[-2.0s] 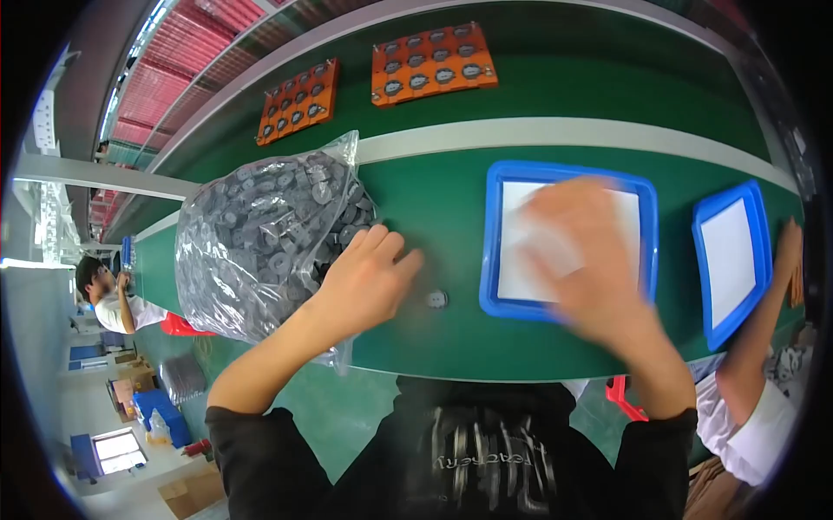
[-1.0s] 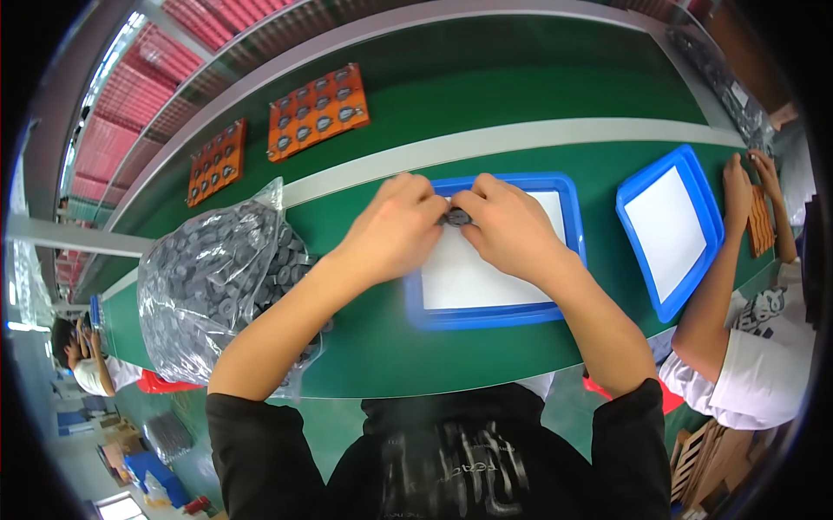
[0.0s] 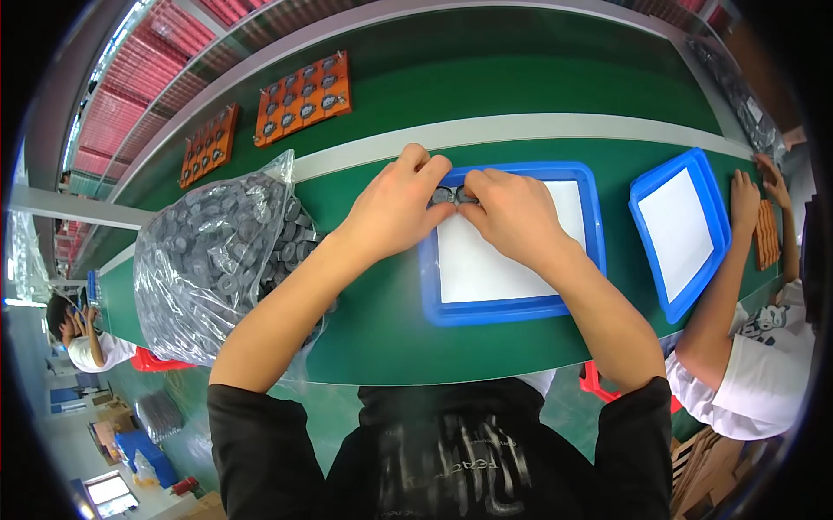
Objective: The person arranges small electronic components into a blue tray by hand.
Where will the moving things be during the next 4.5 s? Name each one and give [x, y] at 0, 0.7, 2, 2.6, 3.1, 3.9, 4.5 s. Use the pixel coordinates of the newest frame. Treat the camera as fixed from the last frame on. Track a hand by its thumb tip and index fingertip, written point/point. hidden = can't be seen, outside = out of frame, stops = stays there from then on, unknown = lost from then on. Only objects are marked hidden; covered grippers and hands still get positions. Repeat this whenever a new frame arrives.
small gray round component: [441, 196] [489, 195] stops
small gray round component: [466, 196] [506, 195] stops
small gray round component: hidden hidden [369, 231] [549, 236] [545, 199] [536, 197] [516, 196]
small gray round component: hidden hidden [546, 201] [557, 198] [564, 196] [555, 197] [540, 195]
left hand: [445, 212]/[446, 170] [341, 303]/[349, 285] [369, 240]/[372, 213] [545, 253]/[545, 243] [541, 212]/[543, 210] [517, 212]/[523, 198] [401, 225]/[408, 192]
right hand: [469, 207]/[475, 198] [736, 258]/[740, 197] [554, 217]/[542, 185] [571, 226]/[578, 212] [582, 213]/[579, 206] [571, 213]/[564, 204] [576, 193]/[581, 172]

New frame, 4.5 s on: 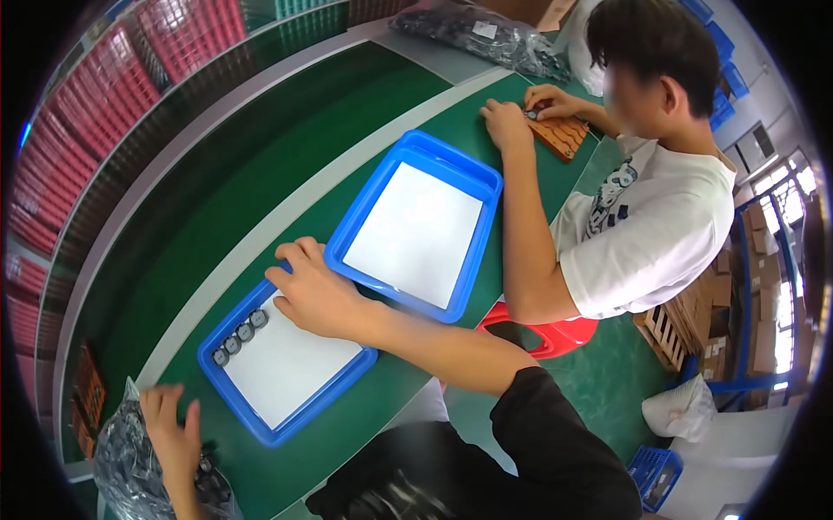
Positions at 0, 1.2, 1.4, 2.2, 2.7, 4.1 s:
small gray round component: hidden [271, 371] [272, 358] [278, 308] [274, 306] [260, 313]
left hand: [192, 412]/[177, 390] [281, 384]/[266, 368] [287, 379]/[268, 363] [300, 397]/[289, 393] [299, 395]/[294, 388] [304, 400]/[288, 383]
right hand: [282, 297]/[275, 277] [281, 379]/[266, 363] [279, 375]/[273, 355] [296, 317]/[287, 309] [284, 310]/[281, 306] [327, 372]/[309, 375]

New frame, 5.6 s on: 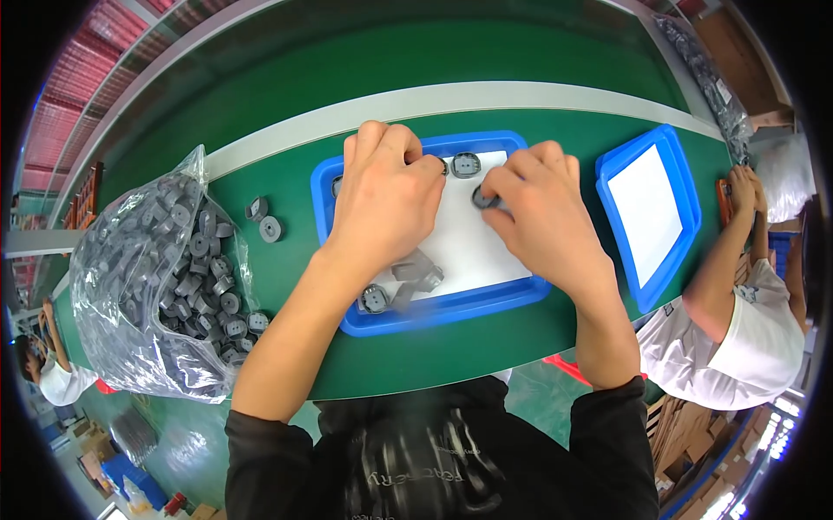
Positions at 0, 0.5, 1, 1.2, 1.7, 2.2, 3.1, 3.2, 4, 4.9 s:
small gray round component: [484, 196] [491, 163] stops
small gray round component: [374, 299] [374, 299] [379, 298] [381, 297] [371, 262] [361, 226] [375, 229] [374, 226] [358, 208] [351, 210]
small gray round component: hidden hidden [421, 260] [438, 249] [437, 237] [429, 238] [395, 218] [395, 215] [383, 202] [380, 203]
small gray round component: hidden hidden hidden [440, 264] [440, 264] [440, 264] [440, 264] [440, 264] [440, 264] [415, 244]
left hand: [432, 183]/[435, 170] [435, 181]/[438, 169] [372, 304]/[377, 275] [370, 297]/[373, 276] [368, 253]/[368, 239] [357, 251]/[356, 236] [372, 244]/[368, 226] [371, 240]/[366, 222] [360, 226]/[351, 213] [277, 226]/[267, 210]
right hand: [497, 207]/[497, 198] [499, 174]/[498, 163] [422, 277]/[410, 246] [453, 251]/[437, 236] [445, 232]/[429, 219] [438, 241]/[436, 222] [416, 228]/[408, 219] [416, 225]/[409, 217] [408, 216]/[395, 208] [429, 261]/[418, 254]

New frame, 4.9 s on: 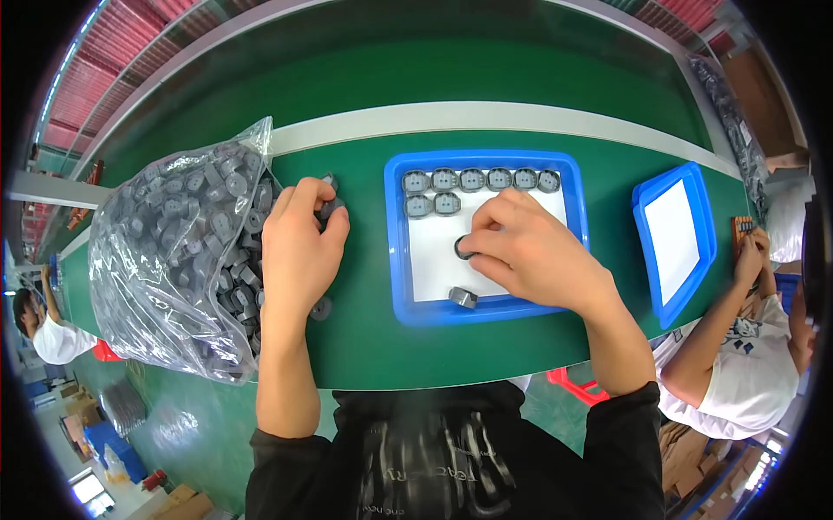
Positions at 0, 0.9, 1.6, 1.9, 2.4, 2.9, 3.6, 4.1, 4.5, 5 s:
small gray round component: [332, 212] [342, 237] [427, 245] [423, 233] stops
small gray round component: [465, 247] [455, 242] [452, 233] stops
small gray round component: [328, 183] [328, 183] [328, 183] [328, 183] [352, 193] [355, 212] [357, 212] [358, 213] [427, 265] [424, 256]
small gray round component: [463, 298] [463, 298] [463, 298] [463, 298] [463, 298] [464, 261] [454, 271] [459, 287] [457, 266] [447, 253]
left hand: [335, 212]/[327, 194] [344, 239]/[342, 222] [409, 260]/[419, 251] [417, 249]/[421, 240] [351, 204]/[353, 182] [356, 222]/[350, 200] [349, 227]/[352, 212] [354, 229]/[354, 223] [419, 281]/[424, 272] [417, 273]/[423, 262]
right hand: [482, 263]/[474, 255] [472, 256]/[470, 250] [474, 246]/[466, 240] [469, 243]/[459, 237] [469, 270]/[470, 256] [470, 278]/[477, 270] [472, 286]/[466, 273] [471, 287]/[468, 273] [470, 284]/[474, 270] [461, 272]/[465, 262]

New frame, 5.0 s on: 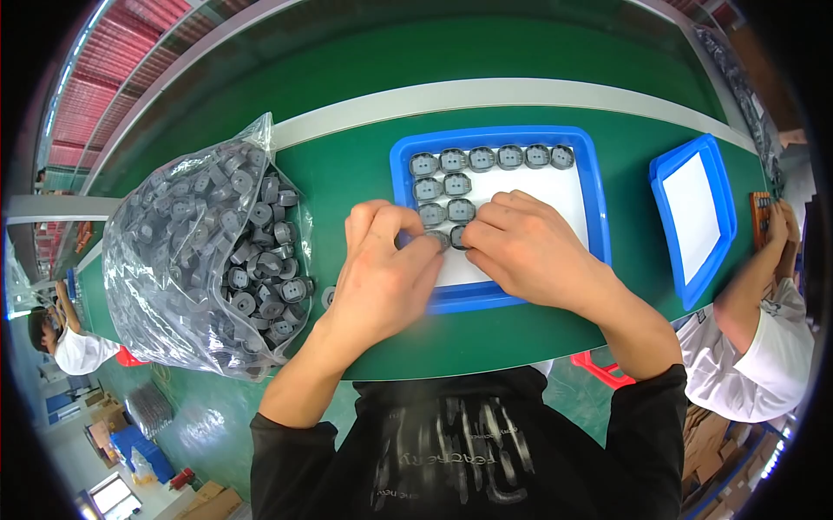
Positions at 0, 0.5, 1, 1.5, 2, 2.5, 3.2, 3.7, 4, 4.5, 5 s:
small gray round component: [329, 296] [335, 296] [340, 297] [365, 268] [441, 268] stops
small gray round component: hidden [535, 245] [498, 232] [505, 225] [471, 270] [466, 264] stops
small gray round component: hidden hidden hidden hidden hidden hidden hidden [529, 202] [518, 213] [510, 216] [492, 212]
left hand: [431, 259]/[436, 247] [422, 259]/[431, 239] [339, 312]/[345, 275] [371, 280]/[366, 273] [432, 285]/[434, 276] [351, 301]/[352, 264] [425, 259]/[433, 238] [359, 228]/[355, 210] [346, 216]/[343, 211] [361, 268]/[365, 243] [355, 262]/[356, 245]
right hand: [476, 255]/[480, 245] [536, 259]/[514, 233] [495, 240]/[491, 220] [516, 231]/[510, 214] [484, 282]/[488, 276] [476, 268]/[479, 257] [474, 268]/[448, 229] [532, 207]/[516, 189] [517, 221]/[515, 202] [530, 227]/[519, 211] [511, 221]/[506, 213]

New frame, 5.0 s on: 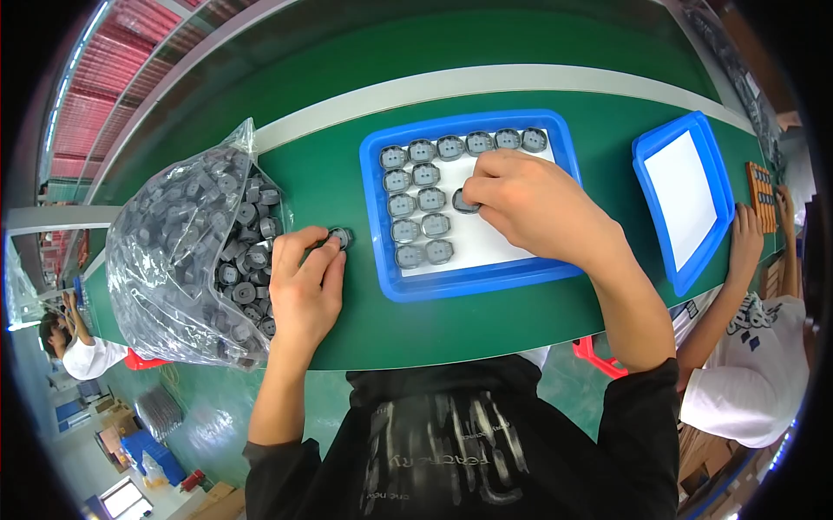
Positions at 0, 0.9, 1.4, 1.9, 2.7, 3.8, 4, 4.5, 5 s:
small gray round component: [340, 238] [342, 227] [459, 167] stops
small gray round component: [466, 200] [469, 190] [488, 170] stops
small gray round component: hidden hidden hidden hidden hidden [435, 184] [451, 141] [535, 137] [527, 186]
left hand: [337, 255]/[336, 239] [342, 245]/[342, 233] [450, 180]/[457, 171] [396, 187]/[393, 165] [321, 215]/[286, 175] [417, 212]/[423, 150] [366, 252]/[345, 206] [356, 321]/[355, 304] [377, 327]/[372, 313]
right hand: [487, 209]/[482, 201] [488, 194]/[490, 194] [500, 177]/[495, 169] [491, 175]/[490, 167] [515, 133]/[520, 128] [443, 216]/[441, 177] [470, 172]/[485, 151] [528, 141]/[548, 134] [527, 199]/[534, 188]

